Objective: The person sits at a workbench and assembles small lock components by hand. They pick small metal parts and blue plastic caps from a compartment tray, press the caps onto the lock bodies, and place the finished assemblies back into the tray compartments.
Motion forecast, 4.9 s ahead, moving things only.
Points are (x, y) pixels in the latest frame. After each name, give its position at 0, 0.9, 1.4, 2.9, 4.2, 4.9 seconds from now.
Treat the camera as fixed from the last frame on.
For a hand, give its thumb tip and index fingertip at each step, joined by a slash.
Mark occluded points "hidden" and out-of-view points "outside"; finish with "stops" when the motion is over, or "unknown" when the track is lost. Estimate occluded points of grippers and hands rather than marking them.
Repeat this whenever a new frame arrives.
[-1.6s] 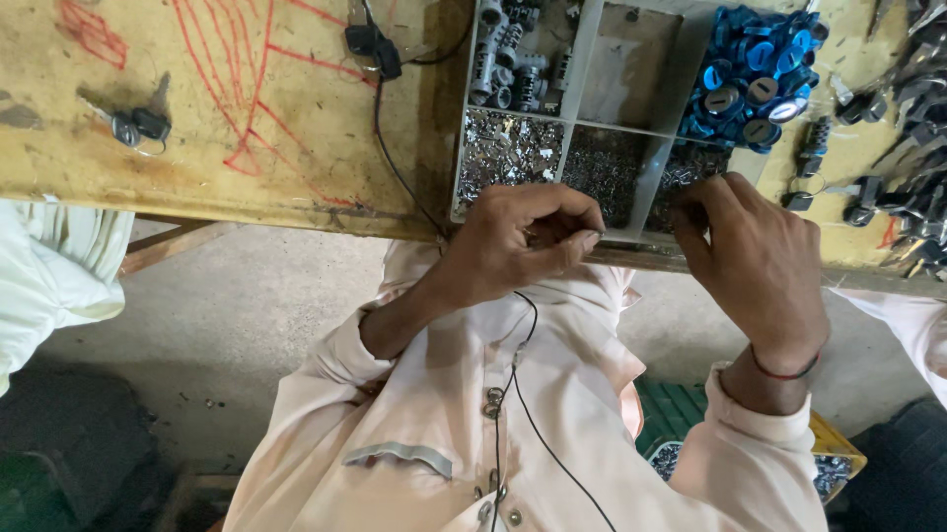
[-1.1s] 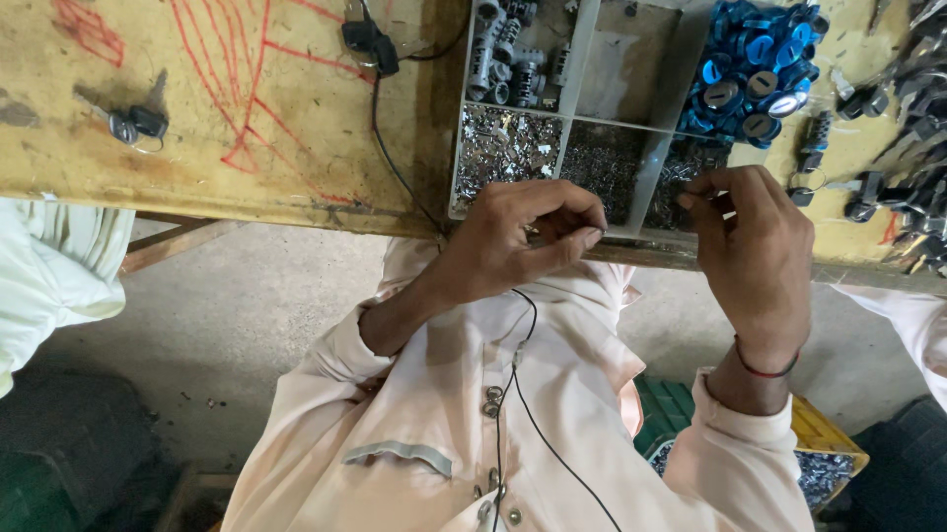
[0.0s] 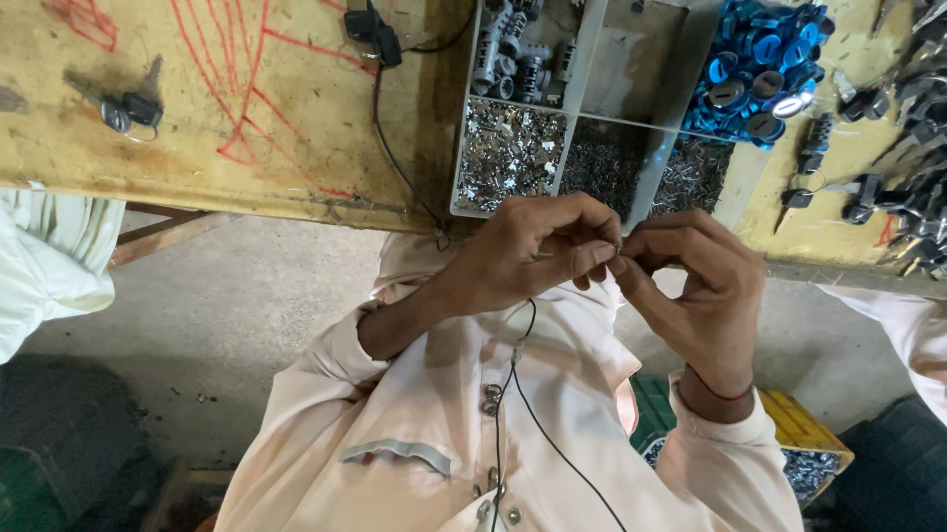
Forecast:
grey lock cylinder: hidden hidden hidden (624, 211) (603, 237) (573, 222)
left hand: (603, 254)/(610, 240) (586, 243)/(596, 236) (593, 253)/(604, 244) (579, 236)/(586, 231) (590, 242)/(575, 233) (612, 225)/(621, 205)
right hand: (615, 263)/(630, 250) (620, 95)/(620, 82) (569, 82)/(589, 64) (610, 225)/(623, 196) (619, 225)/(619, 222) (720, 141)/(729, 143)

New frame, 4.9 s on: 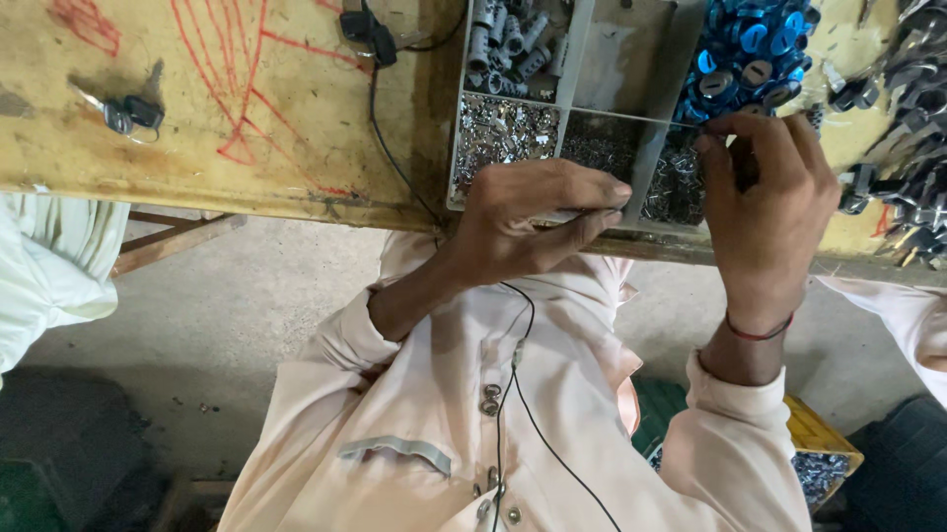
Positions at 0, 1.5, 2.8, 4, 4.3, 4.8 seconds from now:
black key bunch with lock cylinder: (798, 161) (798, 161) (798, 161) (792, 219) (688, 231) (651, 297)
blue lock cap: hidden (782, 117) (624, 235) (647, 244) (635, 247) hidden
left hand: (609, 220)/(616, 198) (608, 226)/(616, 209) (605, 264)/(620, 240) (630, 256)/(658, 222) (614, 260)/(641, 218) (611, 281)/(612, 259)
right hand: (713, 135)/(722, 136) (794, 134)/(806, 121) (636, 236)/(648, 214) (769, 228)/(812, 223) (679, 240)/(747, 241) (659, 344)/(649, 256)

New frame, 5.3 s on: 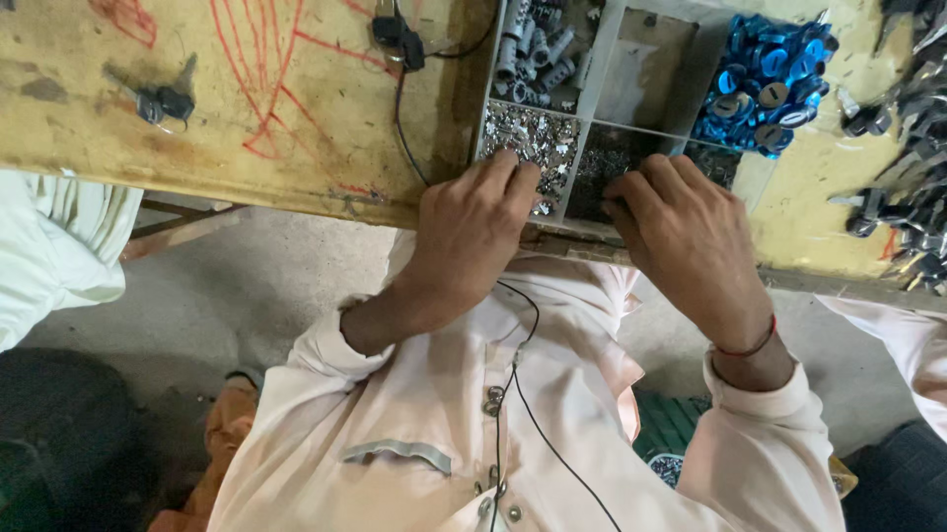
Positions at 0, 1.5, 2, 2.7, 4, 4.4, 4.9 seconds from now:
left hand: (532, 191)/(527, 185) (554, 205)/(552, 191) (569, 220)/(570, 202) (602, 231)/(609, 207) (609, 236)/(621, 214) (613, 234)/(617, 218) (617, 244)/(624, 216)
right hand: (606, 203)/(614, 192) (599, 208)/(610, 194) (625, 191)/(633, 181) (631, 219)/(644, 211) (639, 227)/(626, 224) (648, 232)/(631, 230) (652, 232)/(644, 225)

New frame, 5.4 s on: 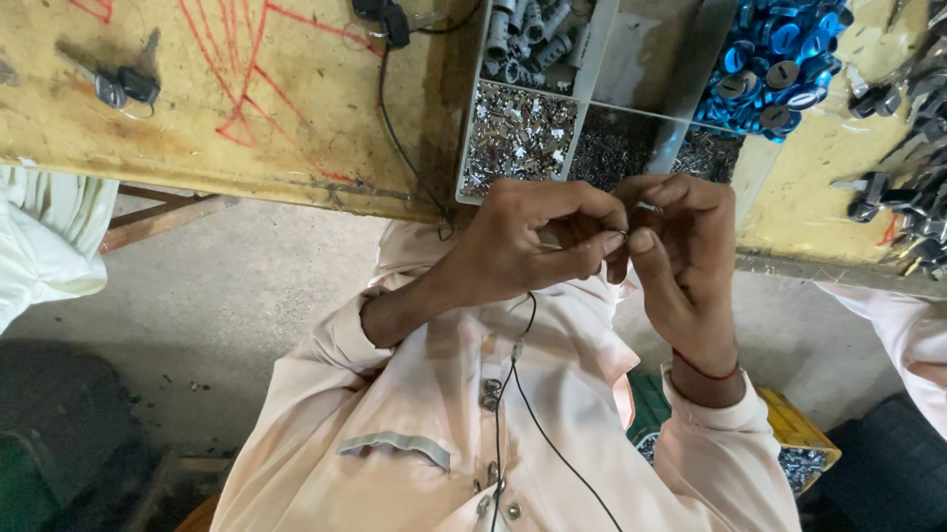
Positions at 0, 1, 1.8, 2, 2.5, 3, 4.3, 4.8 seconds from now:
left hand: (608, 242)/(615, 227) (602, 215)/(610, 210) (613, 221)/(622, 205) (600, 223)/(611, 211) (602, 232)/(611, 224) (605, 251)/(606, 220) (578, 223)/(587, 213) (575, 222)/(577, 215)
right hand: (640, 231)/(664, 201) (678, 203)/(694, 197) (650, 221)/(675, 220) (629, 231)/(642, 226) (633, 234)/(647, 228) (624, 234)/(635, 236) (631, 123)/(643, 121) (611, 223)/(617, 193)

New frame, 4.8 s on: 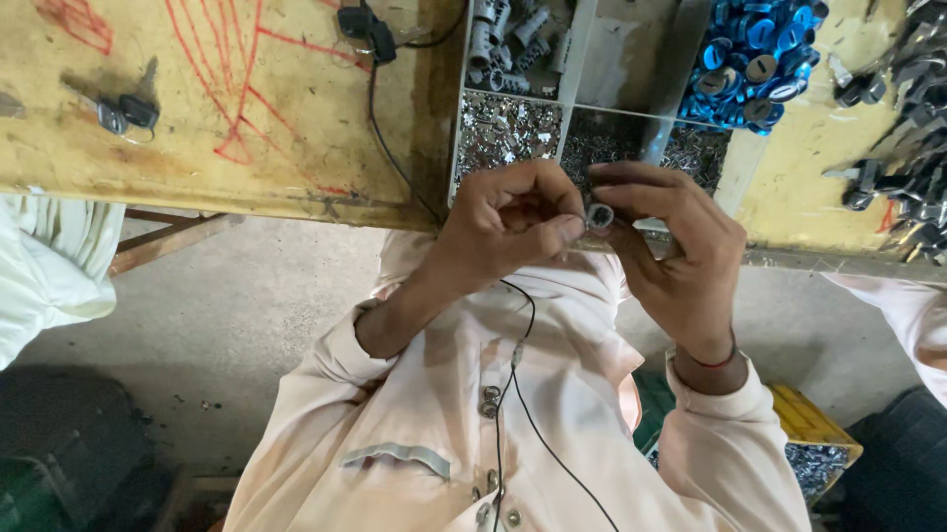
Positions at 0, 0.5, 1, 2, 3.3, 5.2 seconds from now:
grey lock cylinder: (599, 216) (599, 228) (590, 225) hidden (617, 229) (591, 199)
blue lock cap: hidden hidden hidden (749, 110) (630, 230) (611, 201)
left hand: (570, 224)/(571, 216) (577, 235)/(567, 231) (577, 226)/(561, 225) (580, 222)/(591, 205) (599, 250)/(604, 244) (596, 213)/(615, 183)
right hand: (606, 223)/(609, 192) (599, 222)/(599, 194) (612, 214)/(615, 201) (745, 143)/(744, 128) (643, 235)/(646, 220) outside/(937, 153)

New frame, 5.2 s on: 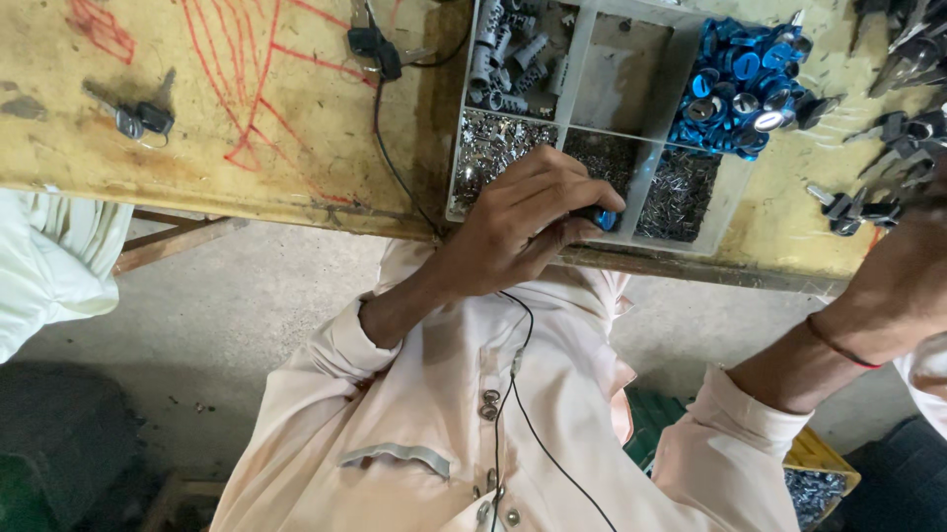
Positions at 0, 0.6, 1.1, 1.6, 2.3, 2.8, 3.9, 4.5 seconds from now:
grey lock cylinder: (586, 216) (601, 262) (686, 219) (798, 162) stops
blue lock cap: (605, 219) (617, 259) (696, 222) (790, 177) stops
black-headed key bunch: hidden (636, 258) (897, 216) (773, 210) stops
left hand: (591, 230)/(608, 202) (599, 267)/(615, 238) (577, 242)/(581, 188) (504, 195)/(507, 180) (542, 214)/(542, 198) (550, 210)/(552, 195) (572, 229)/(575, 208) (584, 234)/(602, 215)
right hand: (946, 187)/(927, 183) (643, 257)/(639, 219) (836, 221)/(914, 183) (578, 212)/(587, 200) (581, 208)/(587, 197) (573, 208)/(584, 196) (603, 220)/(612, 216) (616, 237)/(614, 232)

